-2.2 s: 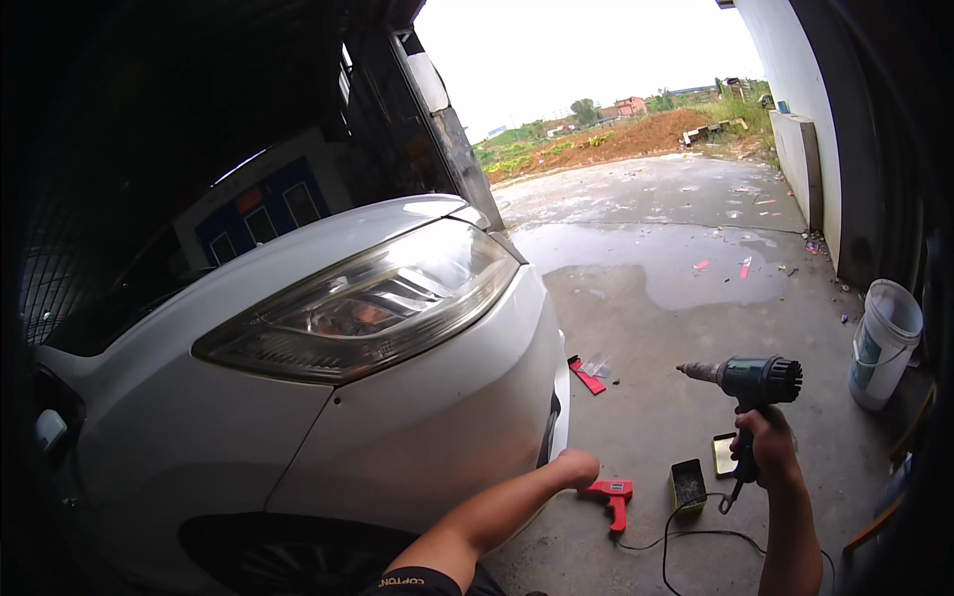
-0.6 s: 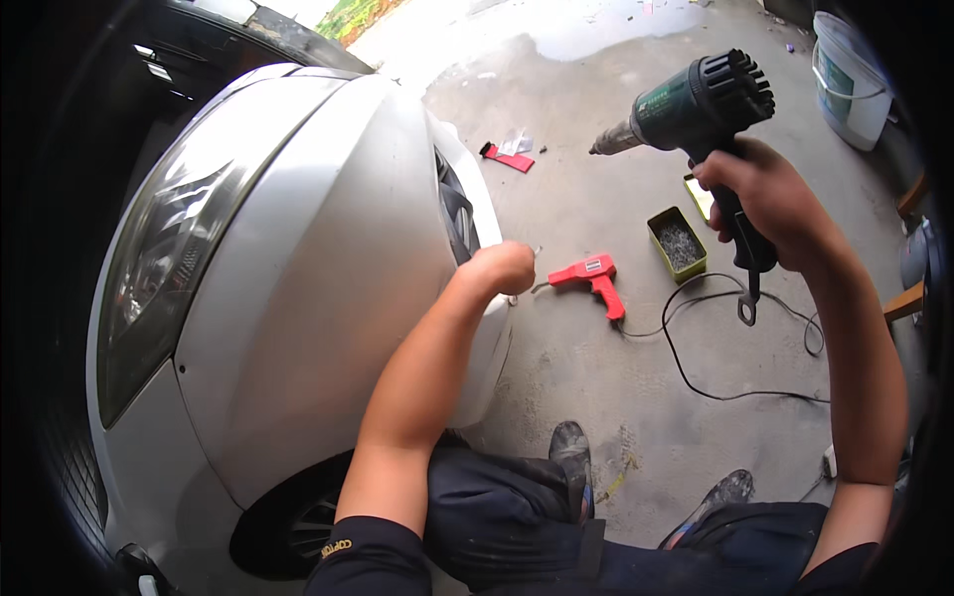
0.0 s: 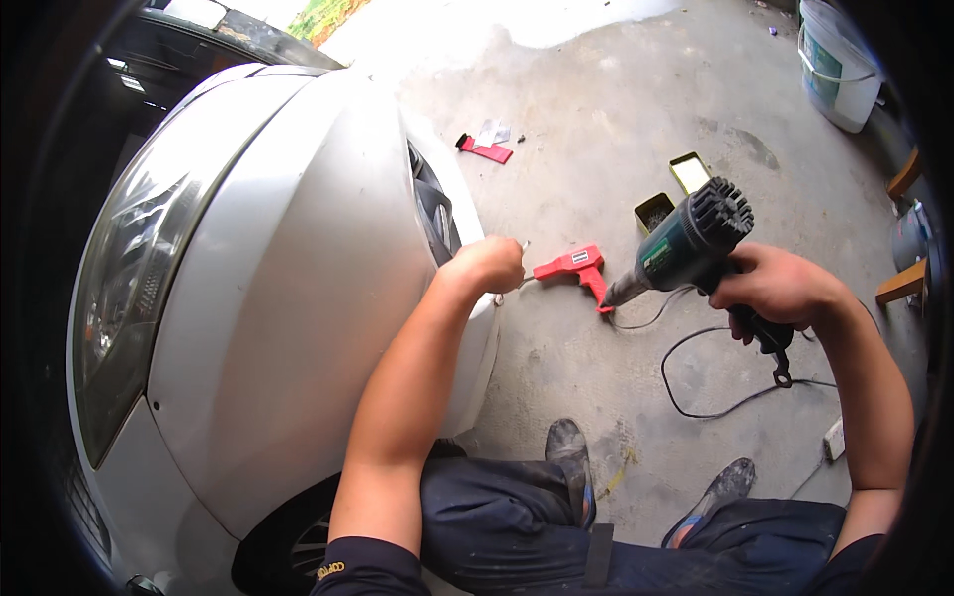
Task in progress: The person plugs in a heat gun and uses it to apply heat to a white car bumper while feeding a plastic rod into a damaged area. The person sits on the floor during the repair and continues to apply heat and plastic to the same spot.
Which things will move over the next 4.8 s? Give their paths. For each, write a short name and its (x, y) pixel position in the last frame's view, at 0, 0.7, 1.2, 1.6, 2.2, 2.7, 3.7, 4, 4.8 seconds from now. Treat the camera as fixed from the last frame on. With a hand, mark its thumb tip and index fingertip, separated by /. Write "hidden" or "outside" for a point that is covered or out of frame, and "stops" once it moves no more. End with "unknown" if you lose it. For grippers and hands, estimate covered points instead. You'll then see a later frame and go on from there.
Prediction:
green and black heat gun: (692, 253) (677, 270) (659, 270) (661, 269) (657, 271) (661, 279) (643, 319) (643, 307) (559, 413)
thin plastic welding rod: (511, 277) (505, 296) stops
left hand: (508, 274)/(505, 274) (513, 271)/(494, 276) (507, 267)/(489, 273) (503, 270)/(486, 277) (503, 267)/(485, 270) (504, 266)/(487, 269) (497, 271)/(486, 276) (487, 273)/(481, 279) (505, 269)/(495, 273)
right hand: (717, 299)/(716, 295) (698, 321)/(695, 317) (666, 313)/(665, 314) (665, 305)/(665, 314) (660, 304)/(660, 310) (658, 324)/(659, 330) (651, 370)/(647, 368) (648, 360)/(638, 359) (604, 446)/(597, 402)

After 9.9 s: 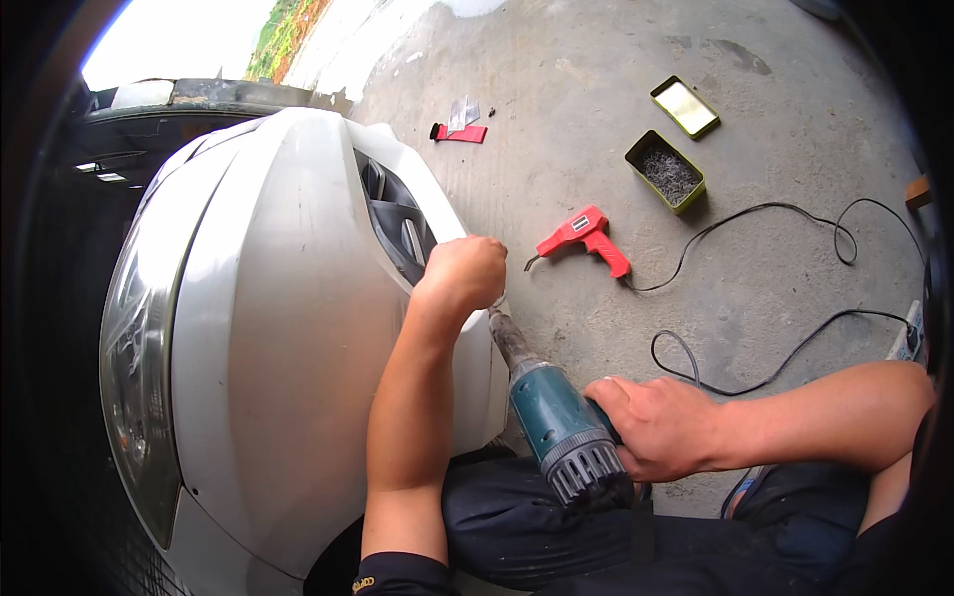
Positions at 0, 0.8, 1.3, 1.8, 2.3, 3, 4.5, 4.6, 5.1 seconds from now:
green and black heat gun: (559, 417) (561, 414) (561, 415) (560, 415) (572, 402) (632, 274) (625, 273) (624, 271) (614, 265)
left hand: (486, 272)/(488, 273) (486, 273)/(487, 273) (484, 276)/(486, 276) (483, 277)/(485, 277) (483, 276)/(485, 278) (480, 275)/(478, 278) (467, 274)/(465, 279) (469, 276)/(462, 281) (465, 277)/(456, 281)
right hand: (611, 447)/(606, 402) (615, 447)/(606, 400) (614, 445)/(604, 399) (614, 447)/(602, 400) (621, 439)/(607, 386) (652, 329)/(644, 337) (647, 329)/(638, 337) (645, 326)/(637, 335) (638, 321)/(634, 332)

